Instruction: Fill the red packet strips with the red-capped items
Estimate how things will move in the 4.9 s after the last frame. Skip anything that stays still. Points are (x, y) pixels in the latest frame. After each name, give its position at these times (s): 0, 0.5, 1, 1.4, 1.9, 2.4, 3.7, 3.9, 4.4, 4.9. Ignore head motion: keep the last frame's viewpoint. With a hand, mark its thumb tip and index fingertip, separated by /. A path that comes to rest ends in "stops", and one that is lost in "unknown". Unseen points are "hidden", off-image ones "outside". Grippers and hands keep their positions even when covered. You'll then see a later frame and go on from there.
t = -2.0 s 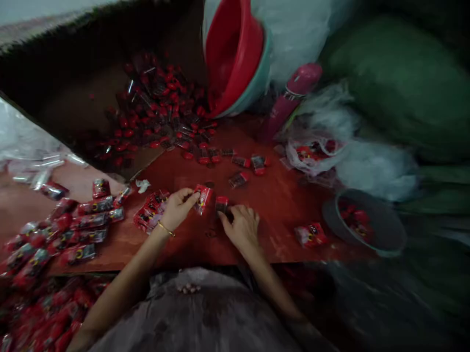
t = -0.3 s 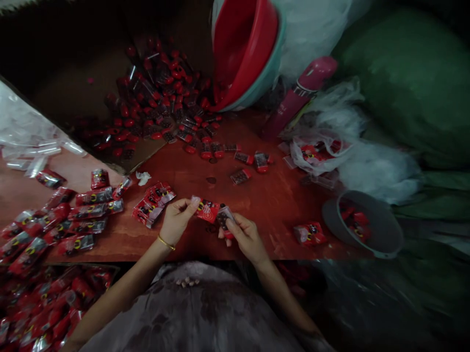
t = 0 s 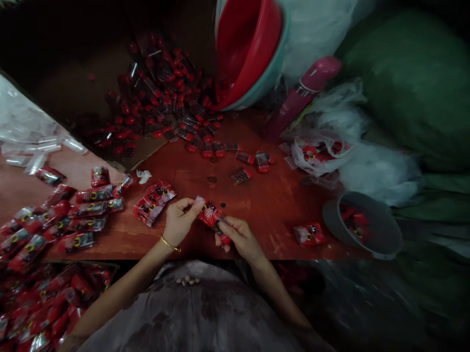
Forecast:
red printed packet sleeve: (209, 212) (200, 199) (207, 204) (207, 204) (175, 216) (89, 231) (98, 229) stops
red printed packet sleeve: hidden hidden hidden hidden hidden hidden (168, 196) (169, 194) (187, 194) (202, 191)
red-capped clear container: (222, 230) (212, 215) (214, 213) (212, 211) hidden hidden hidden hidden hidden hidden
left hand: (204, 202)/(202, 207) (207, 202)/(206, 204) (211, 205)/(212, 207) (212, 209)/(213, 210) (174, 225)/(178, 225) (81, 227)/(69, 236) (168, 195)/(169, 191) (169, 195)/(172, 190) (192, 194)/(194, 195) (201, 191)/(196, 195)
right hand: (220, 222)/(218, 235) (214, 218)/(209, 215) (208, 223)/(216, 206) (206, 216)/(211, 210) (182, 232)/(185, 223) (227, 188)/(230, 182) (206, 202)/(203, 193) (184, 198)/(183, 192) (199, 194)/(195, 199) (220, 187)/(214, 194)

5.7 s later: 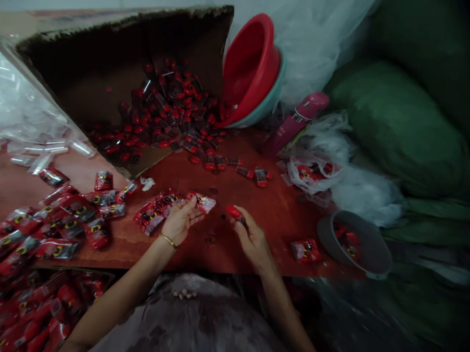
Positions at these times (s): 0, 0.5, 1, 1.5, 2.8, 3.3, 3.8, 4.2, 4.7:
red printed packet sleeve: (201, 202) (209, 211) (209, 195) (207, 195) (202, 194) (205, 201) (184, 201) hidden hidden
red-capped clear container: (237, 215) (226, 222) (221, 215) (220, 215) (216, 210) (214, 211) hidden hidden hidden
red-capped clear container: (261, 177) (261, 177) (261, 177) (261, 177) (261, 177) (261, 177) (261, 177) (251, 185) (214, 194)
left hand: (200, 197)/(194, 204) (206, 204)/(203, 205) (216, 206)/(211, 203) (213, 203)/(213, 205) (210, 206)/(214, 209) (213, 207)/(216, 207) (185, 199)/(187, 200) (87, 204)/(110, 202) (172, 202)/(174, 197)
right hand: (239, 221)/(235, 206) (228, 230)/(225, 210) (219, 221)/(223, 203) (216, 219)/(222, 203) (219, 217)/(215, 214) (215, 215)/(211, 211) (209, 199)/(207, 201) (250, 192)/(245, 180) (212, 212)/(209, 205)

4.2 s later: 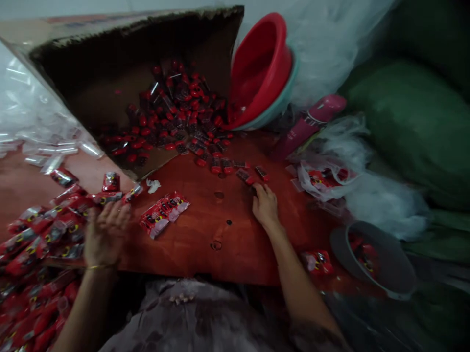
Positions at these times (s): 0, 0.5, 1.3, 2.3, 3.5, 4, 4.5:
red printed packet sleeve: hidden (180, 203) (181, 200) (208, 204) (217, 217) (222, 199) (223, 200)
red-capped clear container: (258, 190) (219, 198) (233, 209) (235, 210) (232, 231) (233, 221) (233, 220)
left hand: (94, 206)/(116, 204) (177, 205)/(179, 200) (178, 202)/(178, 191) (206, 198)/(198, 204) (213, 208)/(210, 210) (219, 212)/(219, 214) (221, 210)/(220, 211)
right hand: (257, 197)/(252, 184) (218, 218)/(215, 210) (199, 197)/(198, 208) (232, 226)/(232, 215) (228, 235)/(226, 237) (225, 223)/(225, 228) (228, 223)/(226, 226)

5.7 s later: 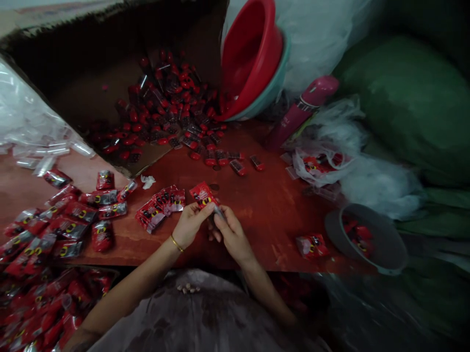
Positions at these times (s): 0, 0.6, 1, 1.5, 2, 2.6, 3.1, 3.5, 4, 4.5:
red printed packet sleeve: (205, 198) (182, 201) (134, 207) (64, 216) stops
red printed packet sleeve: hidden hidden hidden (176, 203) (186, 194) (193, 194) (195, 196) (195, 201) (196, 200) (207, 213)
red-capped clear container: (237, 167) (237, 167) (227, 182) (224, 190) (224, 190) (222, 187) (224, 201) (222, 202) (228, 215) (224, 225)
left hand: (215, 207)/(217, 214) (189, 205)/(192, 209) (66, 204)/(89, 198) (179, 202)/(184, 197) (188, 196)/(189, 192) (195, 195)/(193, 197) (196, 190)/(192, 196) (194, 195)/(194, 198) (194, 194)/(193, 201) (204, 206)/(202, 210)
right hand: (215, 214)/(212, 213) (203, 199)/(209, 202) (237, 189)/(228, 177) (211, 211)/(208, 204) (193, 200)/(191, 204) (216, 190)/(221, 184) (220, 208)/(231, 193) (233, 206)/(214, 198) (225, 221)/(221, 212) (223, 229)/(220, 232)

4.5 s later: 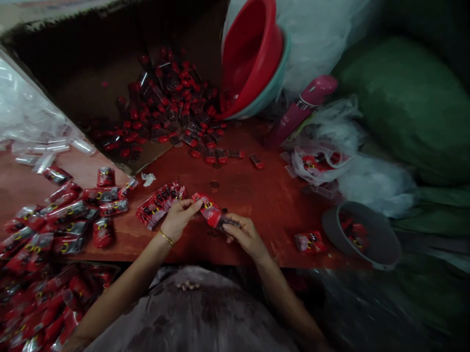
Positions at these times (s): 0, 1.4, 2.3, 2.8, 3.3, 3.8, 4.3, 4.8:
red printed packet sleeve: (208, 209) (127, 188) (61, 188) stops
red printed packet sleeve: hidden hidden (178, 193) (189, 196) (192, 196) (197, 201) (187, 196) (183, 197)
red-capped clear container: (256, 161) (252, 160) (220, 198) (220, 198) (219, 195) (223, 202) (203, 204) (214, 207)
left hand: (205, 202)/(203, 207) (133, 188)/(141, 192) (182, 197)/(184, 191) (191, 196)/(191, 199) (191, 197)/(188, 201) (196, 195)/(192, 199) (181, 189)/(180, 191) (180, 190)/(180, 194)
right hand: (224, 225)/(221, 228) (229, 169)/(233, 166) (195, 204)/(194, 197) (197, 201)/(193, 205) (208, 195)/(210, 192) (223, 206)/(228, 203) (196, 208)/(211, 201) (220, 209)/(220, 211)

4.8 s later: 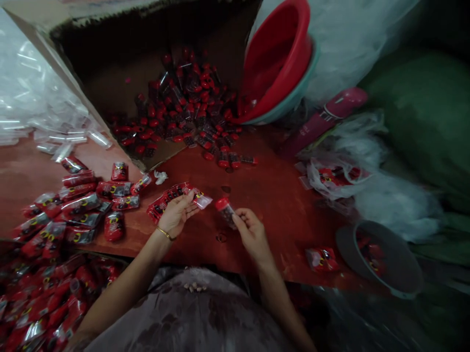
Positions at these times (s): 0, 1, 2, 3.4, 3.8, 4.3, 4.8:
red printed packet sleeve: (198, 198) (207, 196) (208, 193) (206, 198) (209, 196) (222, 206) (223, 212)
red-capped clear container: (227, 212) (220, 212) (217, 209) (217, 217) (218, 218) hidden hidden
left hand: (195, 192)/(194, 196) (218, 206)/(212, 205) (216, 203)/(214, 208) (228, 209)/(230, 210) (227, 208)/(227, 215) (225, 215)/(227, 206) (223, 220)/(224, 210)
right hand: (233, 214)/(232, 216) (229, 216)/(226, 217) (227, 212)/(225, 213) (224, 215)/(218, 218) (223, 215)/(218, 220) (227, 215)/(224, 206) (225, 217)/(223, 205)

